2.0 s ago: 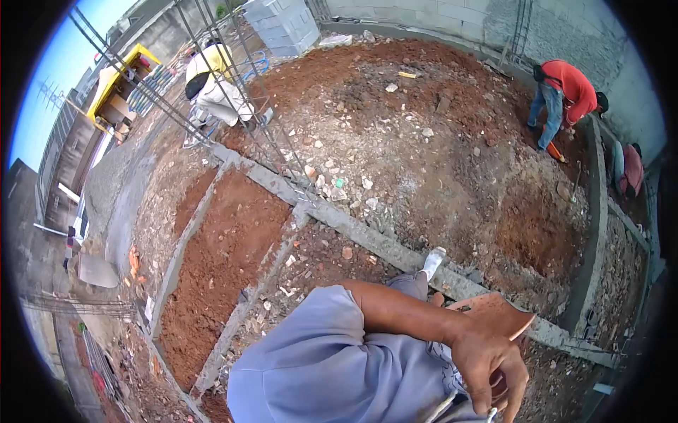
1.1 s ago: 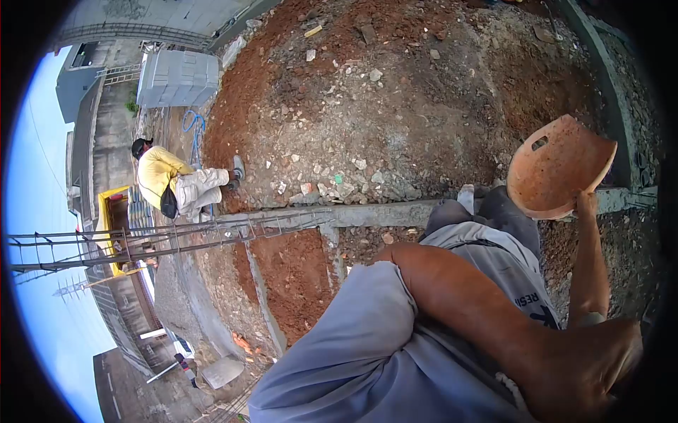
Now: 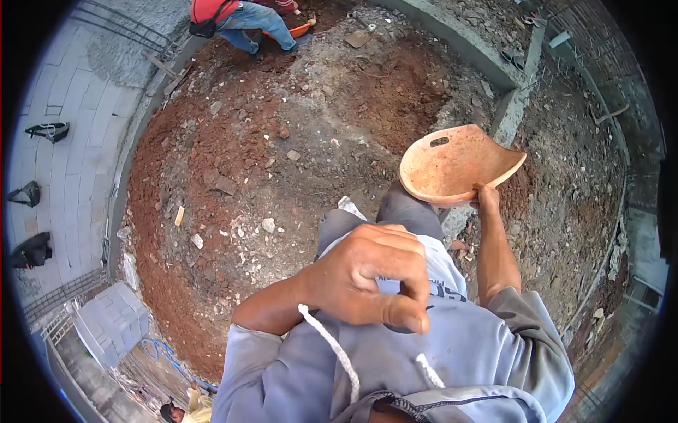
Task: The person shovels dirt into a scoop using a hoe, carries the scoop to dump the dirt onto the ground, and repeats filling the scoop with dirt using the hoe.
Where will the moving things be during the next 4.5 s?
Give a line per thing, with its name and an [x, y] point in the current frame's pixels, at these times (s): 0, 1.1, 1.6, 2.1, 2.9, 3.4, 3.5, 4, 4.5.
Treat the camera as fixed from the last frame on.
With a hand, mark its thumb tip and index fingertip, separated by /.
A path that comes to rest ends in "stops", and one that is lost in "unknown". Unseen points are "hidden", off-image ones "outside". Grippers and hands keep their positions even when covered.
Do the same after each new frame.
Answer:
orange plastic scoop: [458, 166] [427, 130] [421, 55] [415, 44] [390, 122] [411, 103] [411, 98] [389, 115] [391, 109]
left hand: [426, 316]/[414, 297] [301, 42]/[299, 51] [320, 19]/[316, 25] [331, 11]/[330, 20] [374, 96]/[372, 98] [398, 79]/[398, 80] [402, 73]/[401, 74] [384, 87]/[381, 86] [388, 83]/[388, 78]
right hand: [475, 184]/[474, 190] [458, 137]/[454, 140] [449, 56]/[445, 61] [449, 37]/[448, 44] [417, 121]/[415, 120] [432, 101]/[432, 102] [434, 98]/[434, 98] [412, 128]/[412, 130] [412, 121]/[416, 125]

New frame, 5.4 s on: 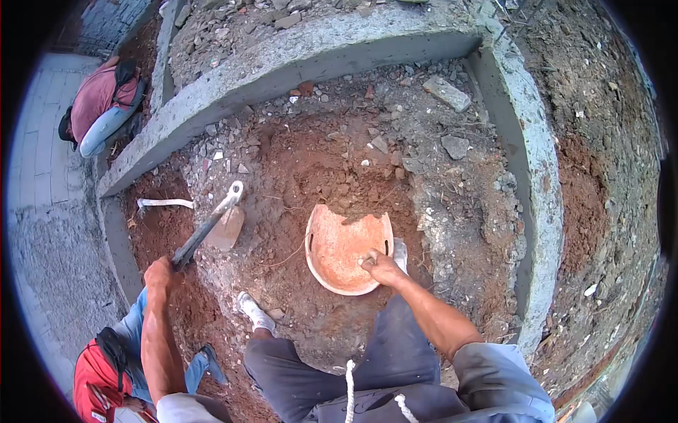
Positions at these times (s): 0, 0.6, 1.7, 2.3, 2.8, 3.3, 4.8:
hoe with gray metal handle: [207, 227] [428, 162] [377, 251] [376, 203] [375, 162] [380, 185] [367, 172]
left hand: [178, 277]/[168, 271] [390, 265]/[382, 260] [372, 310]/[365, 309] [373, 147]/[368, 138] [362, 221]/[358, 220] [361, 253]/[355, 253] [362, 237]/[362, 239]
right hand: [358, 263]/[364, 259] [381, 193]/[387, 186] [351, 255]/[355, 249] [317, 130]/[324, 121] [351, 188]/[353, 190] [356, 204]/[356, 205] [348, 191]/[351, 193]

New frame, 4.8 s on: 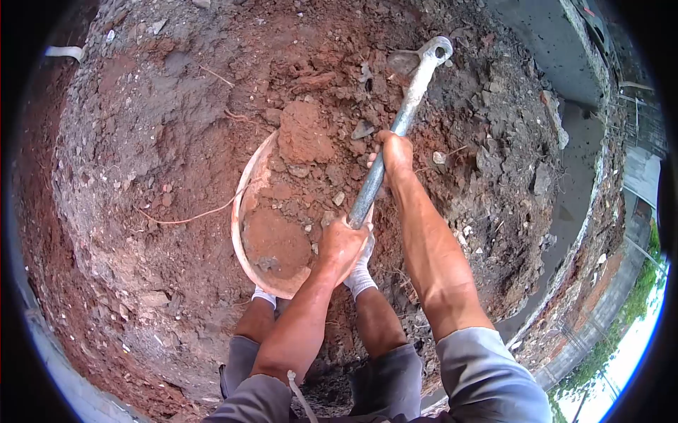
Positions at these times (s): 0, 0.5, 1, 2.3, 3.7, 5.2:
hoe with gray metal handle: [400, 125] [343, 246] [550, 97] [445, 91] [516, 110] [410, 128]
left hand: [364, 231]/[354, 229] [320, 347]/[305, 338] [458, 151]/[445, 149] [334, 142]/[329, 138] [394, 128]/[387, 126] [371, 227]/[362, 227]
right hand: [375, 140]/[376, 145] [310, 295]/[313, 295] [534, 81]/[524, 80] [402, 81]/[399, 81] [502, 88]/[494, 83] [382, 140]/[380, 143]

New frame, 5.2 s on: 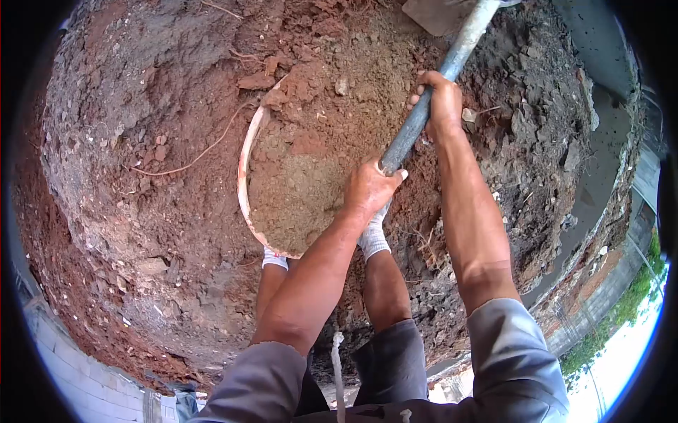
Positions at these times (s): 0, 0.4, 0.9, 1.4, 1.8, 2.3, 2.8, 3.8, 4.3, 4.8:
orange plastic scoop: [307, 178] [307, 178] [307, 178] [307, 178] [307, 178] [307, 178] [316, 183] [508, 249] hidden outside
hoe with gray metal handle: [443, 79] [373, 121] [351, 207] [329, 177] [75, 265] [51, 244] [47, 238] [47, 238] [47, 238] hidden
left hand: [397, 183]/[386, 183] [370, 230]/[358, 250] [273, 325]/[265, 315] [241, 376]/[225, 352] unknown
right hand: [417, 86]/[413, 89] [356, 124]/[357, 128] [293, 239]/[292, 240] [185, 285]/[196, 282] [76, 387]/[92, 374] [403, 237]/[408, 240] [374, 194]/[374, 195] [539, 264]/[526, 262] unknown

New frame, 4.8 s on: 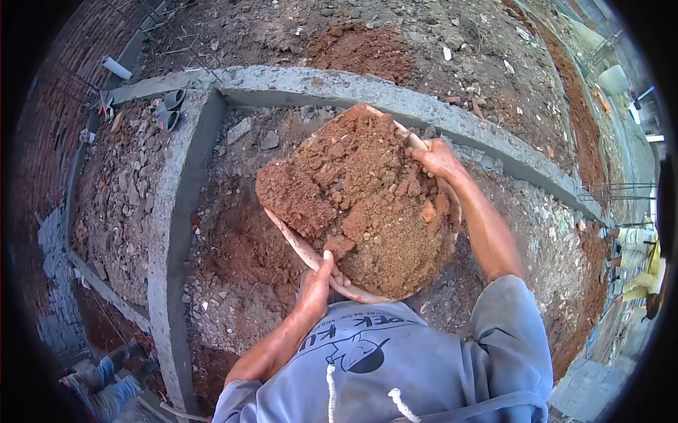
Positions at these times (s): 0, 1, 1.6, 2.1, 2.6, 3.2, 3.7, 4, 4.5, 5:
orange plastic scoop: [362, 206] [464, 254] [538, 127] [609, 104] [625, 102] [614, 83] [610, 77] [613, 85] [606, 68] [580, 65]
left hand: [326, 252]/[335, 273] [437, 249]/[424, 256] [524, 78]/[505, 81] [596, 55]/[587, 52] [618, 65]/[611, 62] [606, 48]/[602, 46] [602, 46]/[597, 45] [607, 57]/[602, 55] [604, 51]/[597, 50] [573, 44]/[573, 47]
right hand: [411, 153]/[420, 158] [498, 270]/[494, 271] [572, 171]/[565, 178] [637, 149]/[631, 161] [644, 139]/[638, 150] [631, 118]/[629, 128] [627, 102]/[624, 109] [626, 107]/[623, 113] [620, 86]/[618, 90] [591, 92]/[590, 97]

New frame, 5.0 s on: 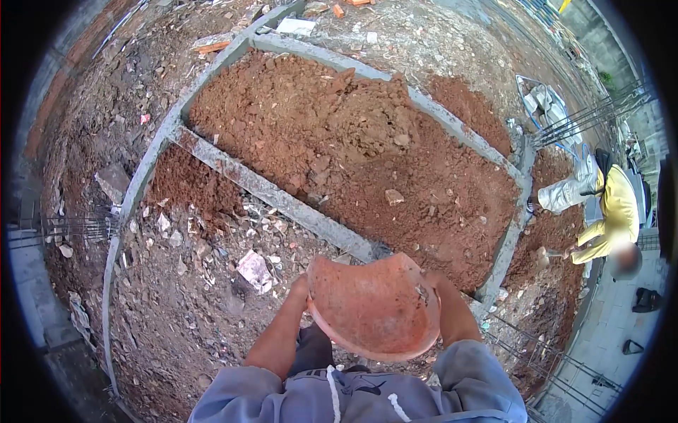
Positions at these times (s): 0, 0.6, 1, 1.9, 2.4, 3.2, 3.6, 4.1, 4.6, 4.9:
orange plastic scoop: [374, 307] [426, 321] [427, 410] outside outside outside outside outside outside outside
left hand: [308, 269]/[319, 275] [375, 263]/[365, 261] [327, 303]/[322, 302] [442, 404]/[438, 403] outside outside outside outside outside outside
right hand: [421, 273]/[425, 276] [478, 347]/[464, 351] [421, 422]/outside outside outside outside outside outside outside outside

